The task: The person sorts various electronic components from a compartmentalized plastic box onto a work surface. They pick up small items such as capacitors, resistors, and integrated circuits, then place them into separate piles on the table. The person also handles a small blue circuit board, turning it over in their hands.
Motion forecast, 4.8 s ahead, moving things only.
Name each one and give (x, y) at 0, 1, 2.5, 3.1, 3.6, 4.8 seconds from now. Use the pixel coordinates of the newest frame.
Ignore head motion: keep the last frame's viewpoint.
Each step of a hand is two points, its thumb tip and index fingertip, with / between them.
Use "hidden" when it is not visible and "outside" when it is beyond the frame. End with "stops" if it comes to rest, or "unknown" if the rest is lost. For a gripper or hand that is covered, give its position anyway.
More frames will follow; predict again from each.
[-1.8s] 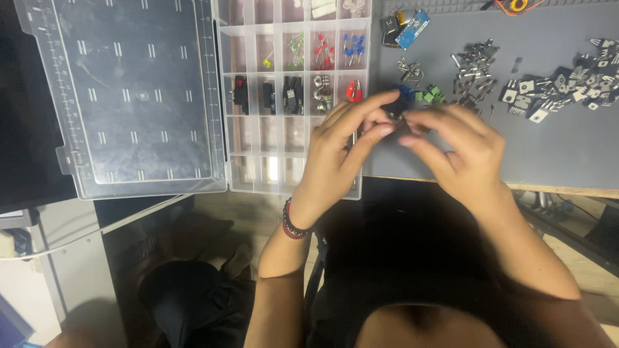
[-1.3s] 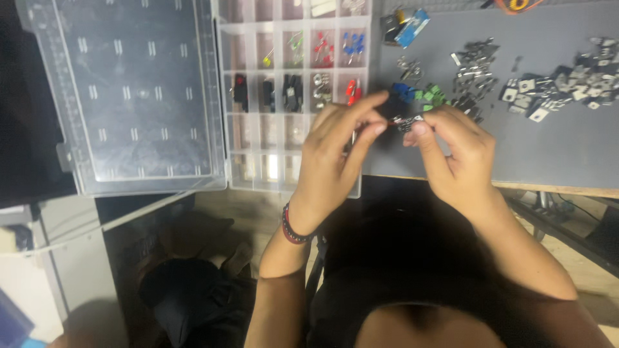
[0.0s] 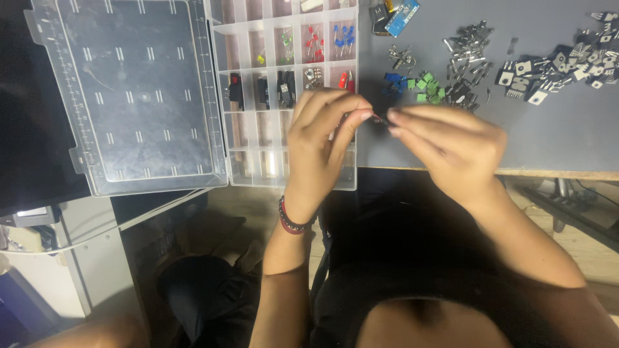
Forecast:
small black circuit board: (381, 120) (396, 118) (392, 116) (394, 105) (394, 102) (404, 112)
left hand: (365, 112)/(367, 110) (375, 123)/(370, 117) (379, 115)/(381, 106) (383, 110)/(383, 95) (389, 113)/(387, 102) (398, 128)/(393, 112)
right hand: (395, 130)/(393, 119) (387, 130)/(411, 118) (402, 121)/(407, 105) (401, 107)/(414, 97) (399, 110)/(412, 100) (415, 114)/(411, 119)

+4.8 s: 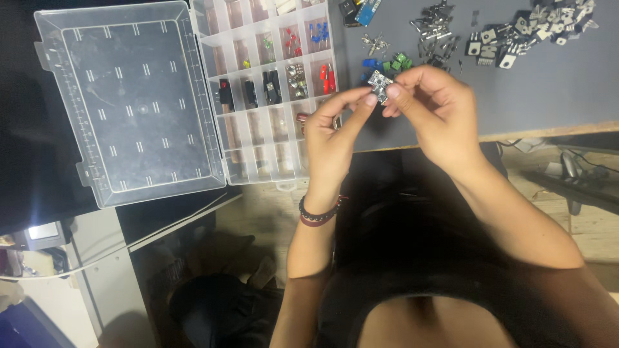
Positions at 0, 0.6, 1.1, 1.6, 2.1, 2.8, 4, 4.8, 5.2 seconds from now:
small black circuit board: (379, 86) (392, 103) (400, 102) (408, 78) (387, 62) (390, 58) (392, 66) (389, 66) (383, 65)
left hand: (375, 100)/(368, 87) (382, 116)/(381, 104) (387, 111)/(386, 98) (402, 95)/(395, 66) (379, 67)/(385, 59) (380, 56)/(392, 62) (380, 60)/(383, 84) (381, 70)/(382, 63) (387, 73)/(381, 61)
right hand: (390, 87)/(388, 93) (401, 106)/(404, 111) (417, 101)/(416, 111) (423, 76)/(418, 91) (414, 54)/(419, 50) (404, 47)/(401, 55) (408, 46)/(396, 49) (400, 54)/(404, 71) (397, 62)/(405, 80)

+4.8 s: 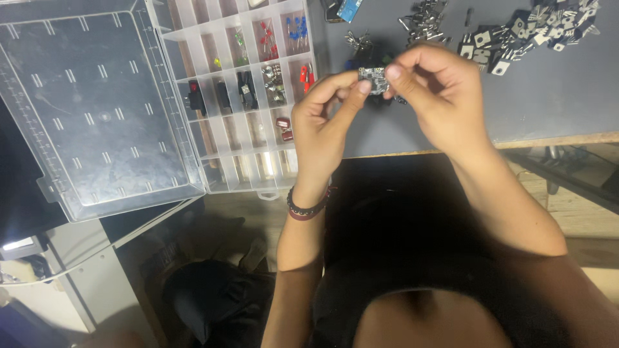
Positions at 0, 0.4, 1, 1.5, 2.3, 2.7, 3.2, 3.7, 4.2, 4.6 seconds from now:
small black circuit board: (374, 80) (368, 81) (370, 86) (367, 90) (354, 97) (361, 105) (377, 110) (398, 114) (407, 106) (408, 108)
left hand: (365, 87)/(366, 77) (371, 92)/(365, 76) (363, 93)/(362, 86) (360, 93)/(356, 81) (340, 100)/(347, 105) (344, 107)/(353, 109) (356, 118)/(363, 119) (377, 120)/(383, 120) (388, 113)/(398, 103) (394, 113)/(395, 103)
right hand: (387, 68)/(391, 84) (383, 78)/(392, 97) (384, 72)/(389, 89) (371, 88)/(379, 89) (362, 87)/(365, 91) (369, 93)/(379, 104) (391, 105)/(388, 110) (403, 122)/(410, 112) (422, 99)/(422, 106) (428, 98)/(420, 98)

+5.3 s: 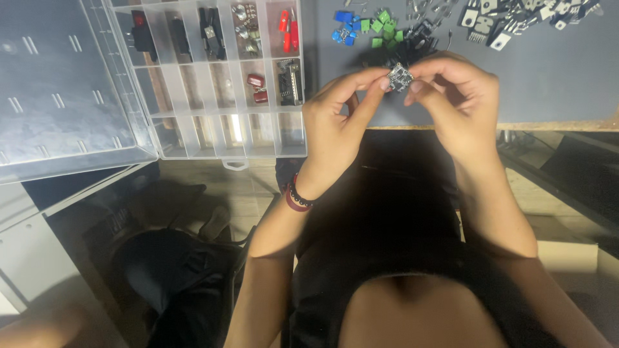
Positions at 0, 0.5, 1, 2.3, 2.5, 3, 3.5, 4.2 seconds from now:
small black circuit board: (399, 77) (403, 81) (398, 78) (394, 76) (391, 74) (394, 86) (398, 80) (373, 60)
left hand: (383, 85)/(388, 77) (388, 93)/(394, 80) (382, 89)/(385, 78) (387, 93)/(388, 76) (379, 86)/(380, 75) (376, 91)/(383, 84) (385, 101)/(385, 81) (359, 79)/(363, 65)
right hand: (410, 81)/(406, 77) (414, 79)/(411, 81) (409, 76)/(407, 81) (410, 75)/(405, 74) (403, 79)/(402, 80) (410, 83)/(404, 101) (409, 73)/(407, 61) (386, 81)/(395, 68)

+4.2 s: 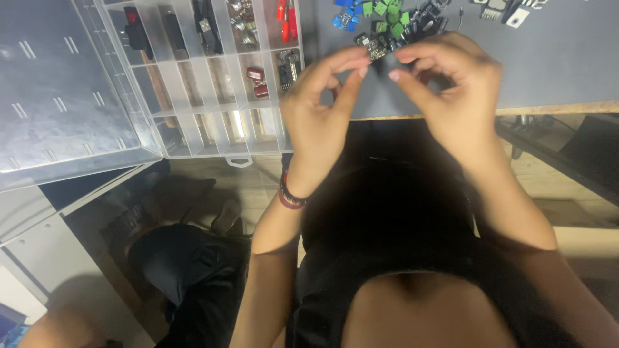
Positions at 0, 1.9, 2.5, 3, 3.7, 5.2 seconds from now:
small black circuit board: (374, 48) (212, 78) stops
blue rectangular circuit board: hidden hidden hidden hidden (396, 28) (386, 38)
left hand: (360, 69)/(363, 54) (210, 79)/(206, 67) (215, 62)/(220, 57) (233, 60)/(236, 50) (373, 33)/(379, 14) (372, 48)/(374, 30)

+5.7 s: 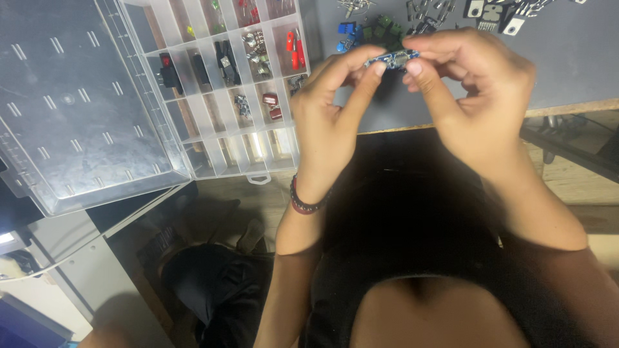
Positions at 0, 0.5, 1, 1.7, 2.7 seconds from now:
left hand: (379, 70)/(382, 54) (381, 73)/(376, 43) (378, 79)/(373, 57) (371, 77)/(365, 63) (364, 69)/(364, 52)
right hand: (412, 60)/(413, 44) (418, 50)/(422, 65) (394, 61)/(411, 44) (413, 59)/(412, 45) (412, 61)/(410, 52)

